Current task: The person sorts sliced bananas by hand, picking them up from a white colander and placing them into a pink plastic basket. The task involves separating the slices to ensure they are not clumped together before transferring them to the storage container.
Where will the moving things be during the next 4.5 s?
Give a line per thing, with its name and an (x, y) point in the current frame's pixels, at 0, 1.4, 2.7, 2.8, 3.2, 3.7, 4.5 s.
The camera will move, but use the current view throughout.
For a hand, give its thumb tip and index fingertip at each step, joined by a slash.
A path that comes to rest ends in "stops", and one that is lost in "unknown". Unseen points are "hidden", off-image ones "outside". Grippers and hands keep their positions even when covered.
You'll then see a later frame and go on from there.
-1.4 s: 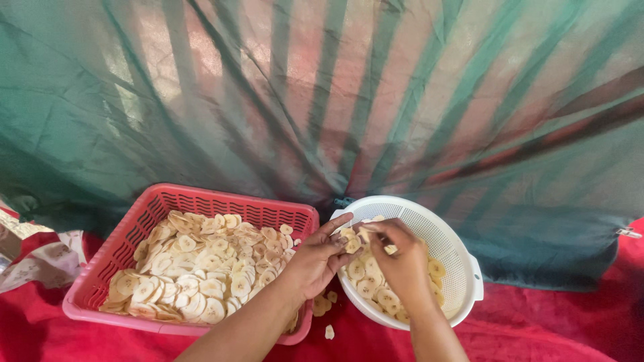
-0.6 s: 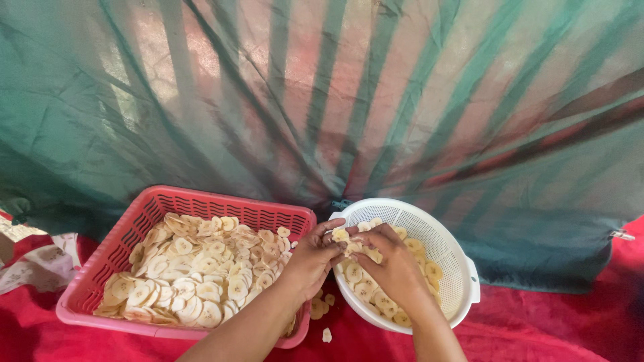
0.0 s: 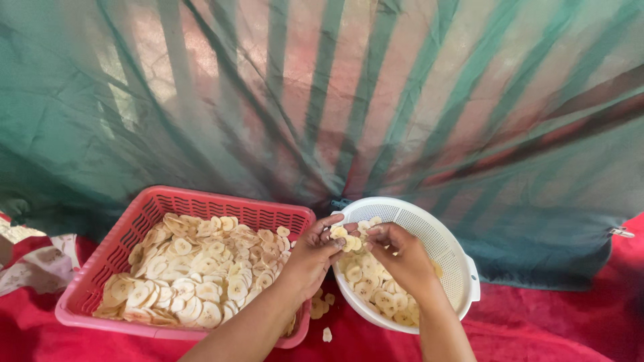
clump of banana slices: (347, 238) (346, 245) (353, 253) (354, 253) (351, 249) (351, 243) hidden
left hand: (341, 244)/(343, 217) (338, 238)/(349, 232) (349, 244)/(358, 240) (349, 243)/(357, 239) (347, 241)/(349, 240) (337, 245)/(338, 225) (226, 202)/(233, 191)
right hand: (369, 246)/(370, 236) (372, 235)/(376, 232) (366, 248)/(366, 238) (366, 248)/(364, 238) (394, 233)/(389, 219) (380, 238)/(385, 234) (418, 226)/(416, 214)

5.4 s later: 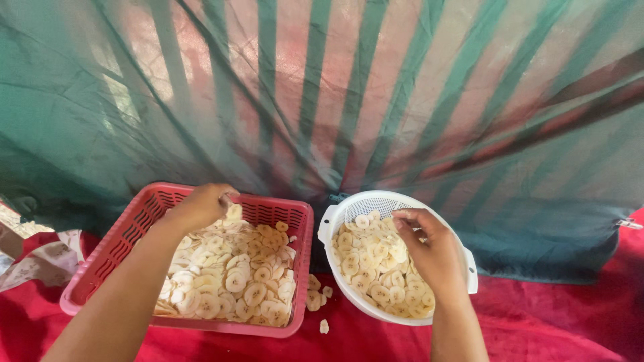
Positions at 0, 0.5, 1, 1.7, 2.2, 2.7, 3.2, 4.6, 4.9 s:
clump of banana slices: (232, 211) (351, 220) (349, 224) (355, 231) (357, 235) (354, 228) (356, 227) hidden hidden
left hand: (227, 207)/(236, 195) (338, 218)/(346, 205) (336, 224)/(342, 212) (347, 236)/(354, 220) (344, 241)/(354, 219) (347, 233)/(347, 217) (350, 235)/(349, 222) (319, 202)/(322, 196) (297, 206)/(297, 202)
right hand: (398, 225)/(398, 215) (356, 235)/(360, 212) (398, 219)/(400, 212) (355, 244)/(355, 222) (367, 239)/(362, 226) (361, 236)/(362, 224) (362, 238)/(361, 215) (384, 222)/(377, 218) (379, 224)/(384, 219)

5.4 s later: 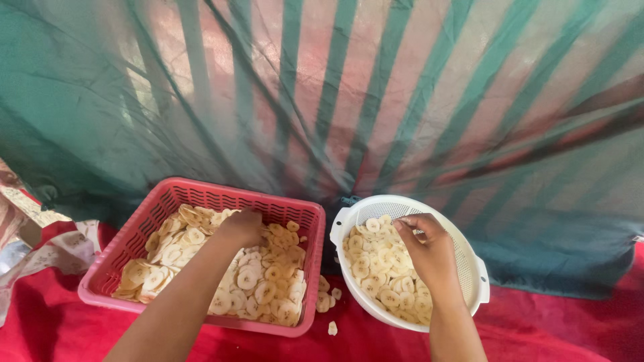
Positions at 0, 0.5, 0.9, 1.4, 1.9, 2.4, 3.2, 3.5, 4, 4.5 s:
clump of banana slices: hidden hidden hidden (249, 212) (350, 221) (364, 235) stops
left hand: (263, 242)/(255, 225) (263, 239)/(264, 231) (256, 232)/(255, 225) (252, 202)/(255, 199) (336, 210)/(351, 203) (354, 232)/(368, 221) (348, 240)/(364, 219) (352, 242)/(365, 224) (351, 242)/(366, 226) (349, 234)/(364, 217)
right hand: (396, 225)/(399, 222) (394, 227)/(396, 224) (392, 227)/(395, 225) (392, 229)/(393, 225) (360, 242)/(363, 222) (377, 235)/(377, 224) (368, 246)/(366, 232) (372, 242)/(367, 226) (374, 240)/(370, 225) (406, 223)/(405, 214)

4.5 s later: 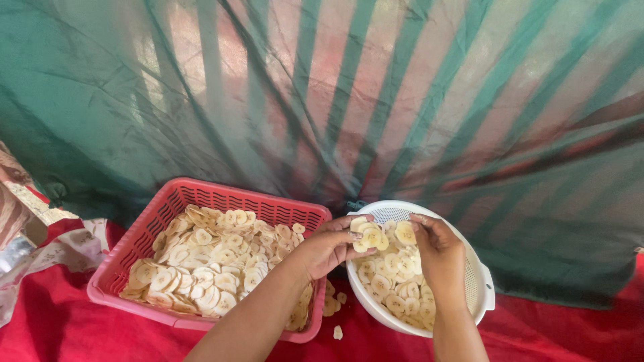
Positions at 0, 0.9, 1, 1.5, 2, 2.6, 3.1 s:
clump of banana slices: (368, 235) (366, 250) (366, 250) (362, 249) stops
left hand: (358, 236)/(373, 220) (372, 243)/(377, 237) (371, 242)/(376, 237) (368, 238)/(371, 231) stops
right hand: (415, 226)/(413, 217) (379, 241)/(378, 227) (379, 241)/(377, 226) (376, 246)/(377, 228) (386, 244)/(380, 225) (374, 245)/(375, 225) (379, 243)/(376, 222)

